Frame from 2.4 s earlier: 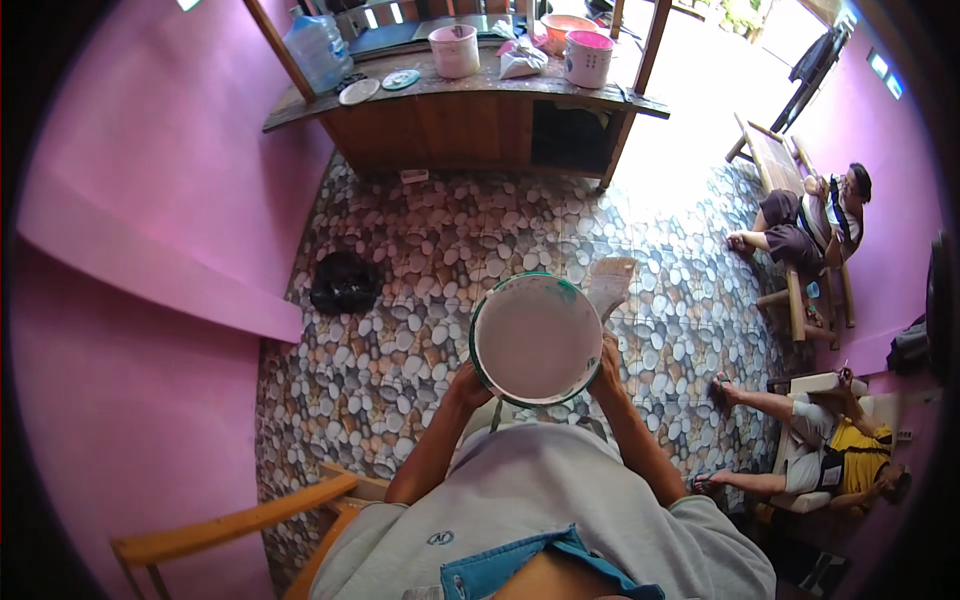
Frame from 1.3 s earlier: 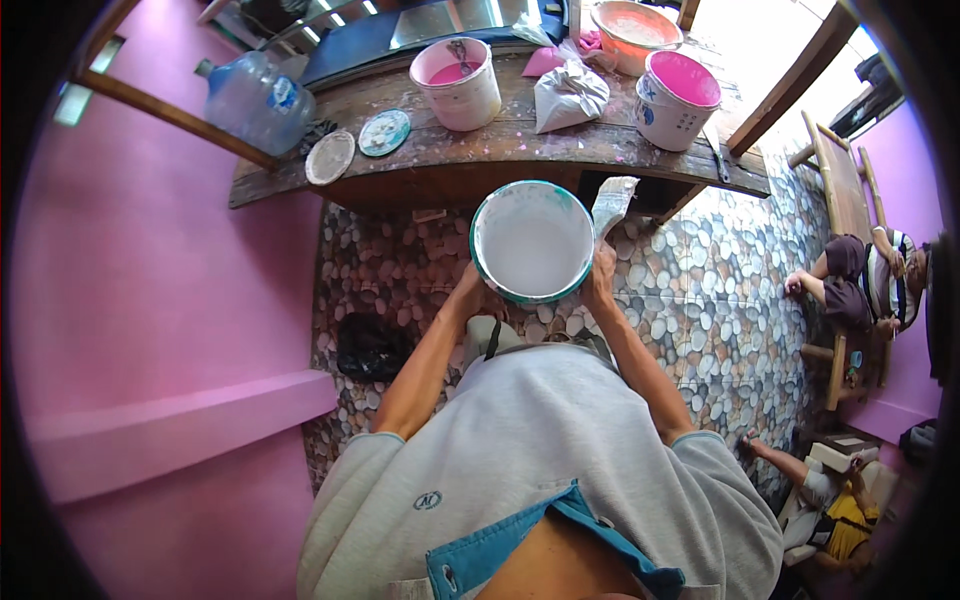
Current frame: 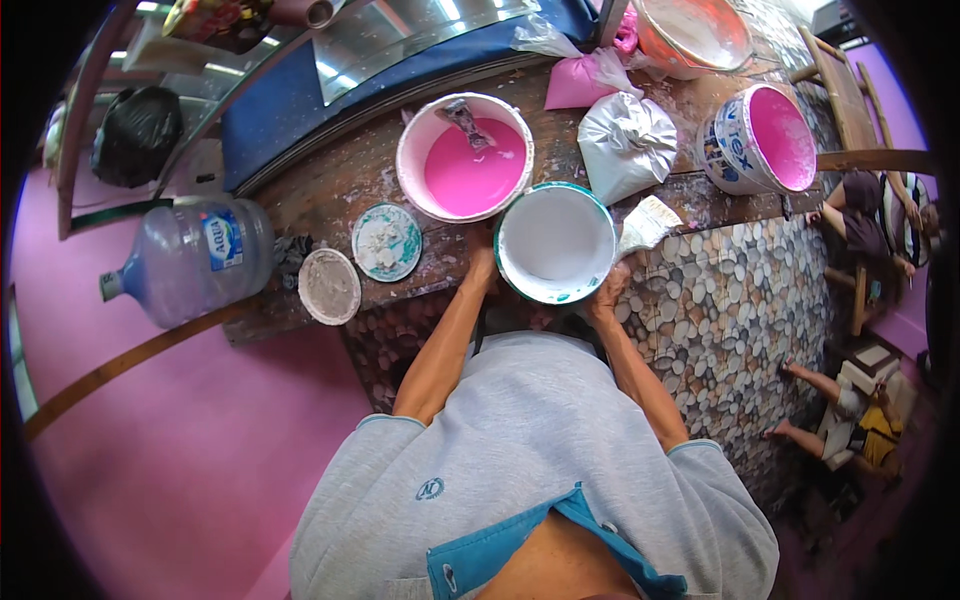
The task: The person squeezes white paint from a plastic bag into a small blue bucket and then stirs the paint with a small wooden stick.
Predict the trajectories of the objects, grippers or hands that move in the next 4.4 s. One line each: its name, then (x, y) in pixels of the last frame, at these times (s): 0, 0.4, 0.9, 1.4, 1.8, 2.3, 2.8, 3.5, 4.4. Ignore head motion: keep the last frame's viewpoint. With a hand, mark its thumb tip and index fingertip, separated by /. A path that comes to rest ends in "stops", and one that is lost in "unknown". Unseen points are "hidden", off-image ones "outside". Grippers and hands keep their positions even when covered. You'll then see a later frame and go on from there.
small blue-green bucket with white interior: (555, 243) (527, 214) (525, 196) (511, 193) stops
wide white paintbrush: (641, 232) (619, 213) (614, 195) (645, 261) (433, 258) (411, 241) stops
left hand: (502, 223)/(501, 217) (481, 196)/(480, 190) (478, 176)/(475, 181) (426, 284)/(435, 289) (407, 271)/(414, 270) (382, 285)/(388, 280) (400, 295)/(399, 288) (546, 279)/(538, 262) (614, 227)/(605, 212)
right hand: (600, 253)/(594, 252) (582, 228)/(577, 221) (576, 225)/(576, 231) (617, 264)/(610, 254) (469, 280)/(471, 263) (437, 266)/(441, 252) (610, 259)/(612, 254) (629, 142)/(632, 127) (632, 125)/(635, 128)

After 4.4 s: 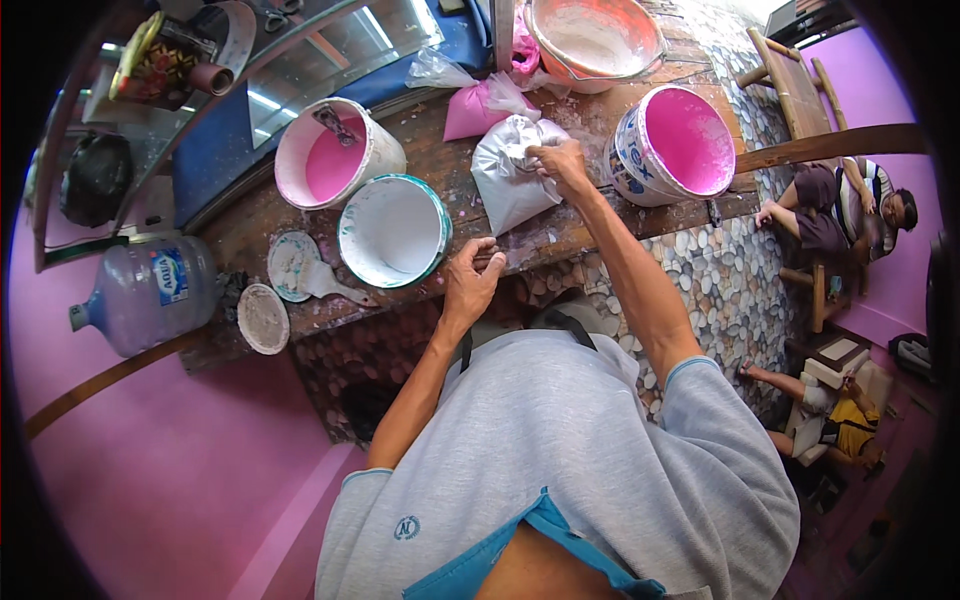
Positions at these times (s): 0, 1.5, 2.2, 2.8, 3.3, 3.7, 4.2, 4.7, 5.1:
plastic bag of white paint: (516, 171) (526, 172) (544, 202) (532, 205) (536, 191) (536, 183) (529, 177) (529, 177) (531, 192)
left hand: (500, 255)/(494, 242) (516, 140)/(510, 143) (531, 193)/(522, 188) (524, 244)/(497, 175) (523, 221)/(501, 186) (525, 212)/(496, 169) (510, 205)/(505, 177) (519, 206)/(502, 185) (510, 206)/(505, 185)
right hand: (526, 149)/(532, 152) (552, 141)/(552, 144) (557, 220)/(566, 187) (548, 246)/(564, 185) (539, 209)/(555, 184) (541, 205)/(553, 184) (516, 204)/(530, 175) (507, 197)/(523, 158) (522, 207)/(531, 177)

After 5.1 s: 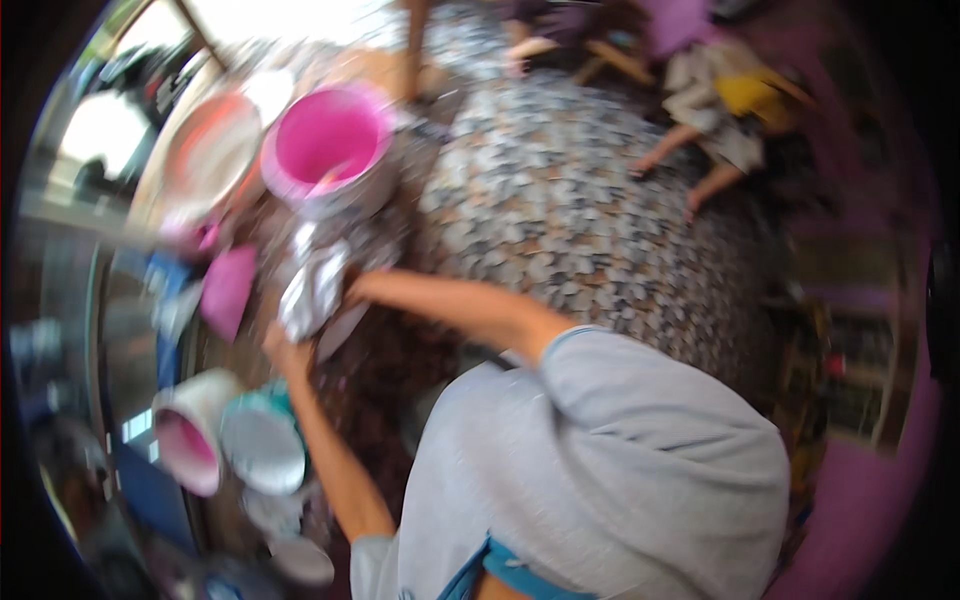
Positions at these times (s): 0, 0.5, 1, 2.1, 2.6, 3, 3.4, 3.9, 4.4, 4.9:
plastic bag of white paint: (318, 295) (327, 286) (325, 301) (321, 310) stops
left hand: (315, 324)/(296, 317) (332, 325)/(315, 324) (340, 333)/(309, 327) (338, 314)/(304, 319) (328, 319)/(305, 327) (328, 322)/(295, 326) (332, 325)/(300, 323) (333, 329)/(301, 325) (330, 330)/(308, 326) (376, 349)/(308, 338)
right hand: (324, 313)/(308, 285) (332, 311)/(310, 291) (336, 332)/(312, 302) (325, 334)/(305, 310) (329, 333)/(318, 316) (330, 335)/(326, 319) (333, 336)/(310, 308) (365, 337)/(333, 283) (333, 331)/(317, 302) (332, 329)/(322, 313)

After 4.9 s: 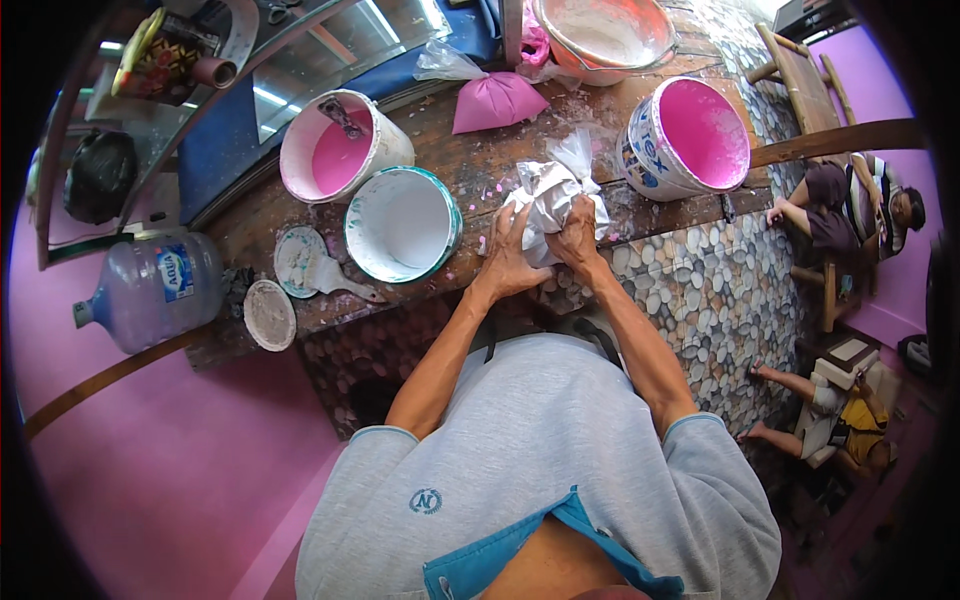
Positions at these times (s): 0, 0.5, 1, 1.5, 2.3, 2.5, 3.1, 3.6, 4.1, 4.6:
left hand: (556, 271)/(524, 205) (557, 232)/(547, 206) (557, 222)/(548, 215) (552, 237)/(539, 210) (556, 232)/(542, 200) (556, 234)/(546, 211) (551, 229)/(541, 213) (558, 223)/(550, 208) (556, 224)/(553, 209) (558, 219)/(552, 200)
right hand: (543, 221)/(550, 203) (541, 241)/(557, 212) (546, 245)/(575, 199) (561, 224)/(568, 199) (578, 235)/(587, 201) (579, 235)/(588, 182) (568, 214)/(579, 182) (559, 220)/(564, 188) (556, 220)/(562, 195) (555, 220)/(557, 200)

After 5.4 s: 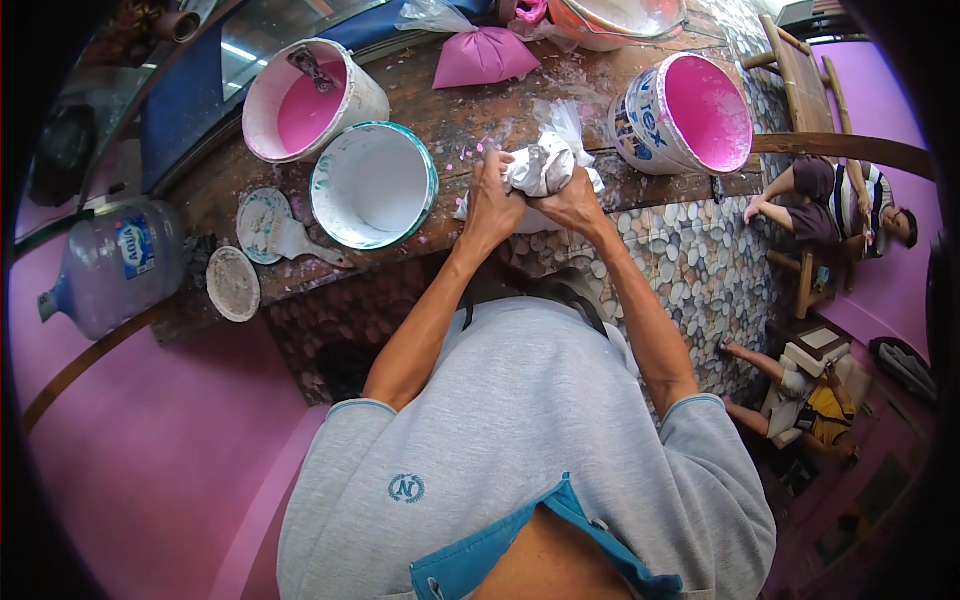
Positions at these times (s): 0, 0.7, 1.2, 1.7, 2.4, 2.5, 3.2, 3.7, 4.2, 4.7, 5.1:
plastic bag of white paint: (538, 180) (531, 179) (539, 182) (539, 188) (508, 289) (512, 314) (508, 291) (477, 294) (470, 298) stops
left hand: (517, 185)/(513, 163) (540, 214)/(511, 166) (517, 231)/(486, 181) (547, 259)/(528, 190) (556, 323)/(583, 277) (548, 342)/(587, 304) (499, 317)/(544, 300) (482, 301)/(528, 291) (484, 292)/(529, 281) (486, 294)/(529, 286) (477, 295)/(515, 294)
right hand: (532, 190)/(536, 172) (519, 207)/(534, 188) (513, 189)/(527, 173) (510, 184)/(515, 179) (407, 233)/(424, 188) (406, 253)/(429, 199) (477, 126)/(486, 149) (411, 139)/(448, 172) (397, 161)/(419, 177) (403, 200)/(412, 147) (413, 191)/(413, 168)

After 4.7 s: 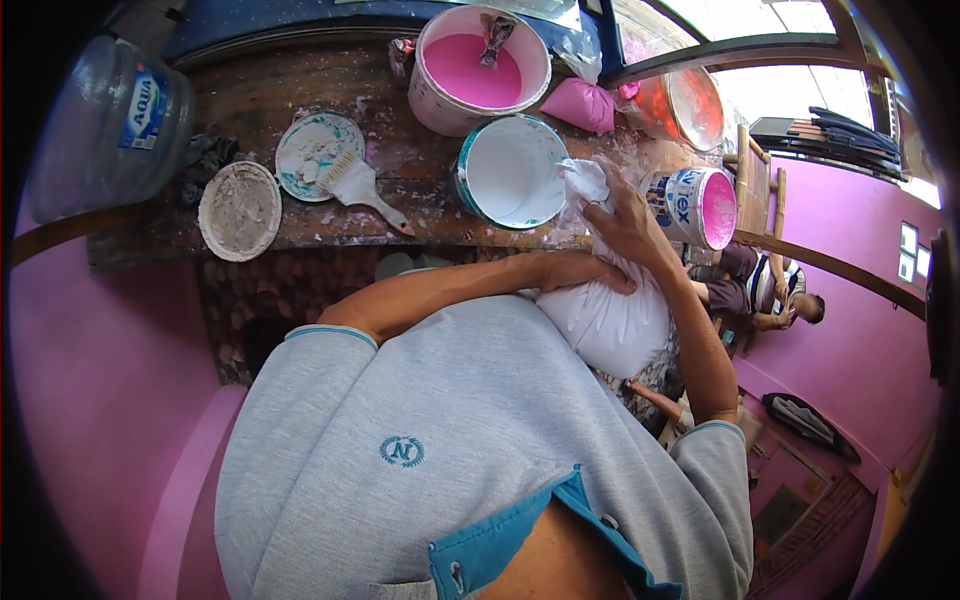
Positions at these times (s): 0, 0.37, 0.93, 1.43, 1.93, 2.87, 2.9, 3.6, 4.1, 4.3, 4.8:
plastic bag of white paint: (607, 291) (603, 293) (599, 293) (598, 293) (595, 294) stops
left hand: (630, 289)/(635, 291) (629, 289)/(635, 294) (627, 287)/(634, 292) (625, 285)/(630, 289) (624, 286)/(628, 289) (617, 286)/(623, 283) (617, 286)/(623, 283) (620, 289)/(622, 286) (615, 291)/(617, 284) stops
right hand: (585, 203)/(595, 168) (587, 199)/(583, 181) (576, 197)/(578, 179) (571, 195)/(571, 172) (575, 193)/(573, 180) (582, 178)/(582, 182) (585, 178)/(583, 181) (590, 198)/(576, 188) (580, 205)/(576, 189) stops

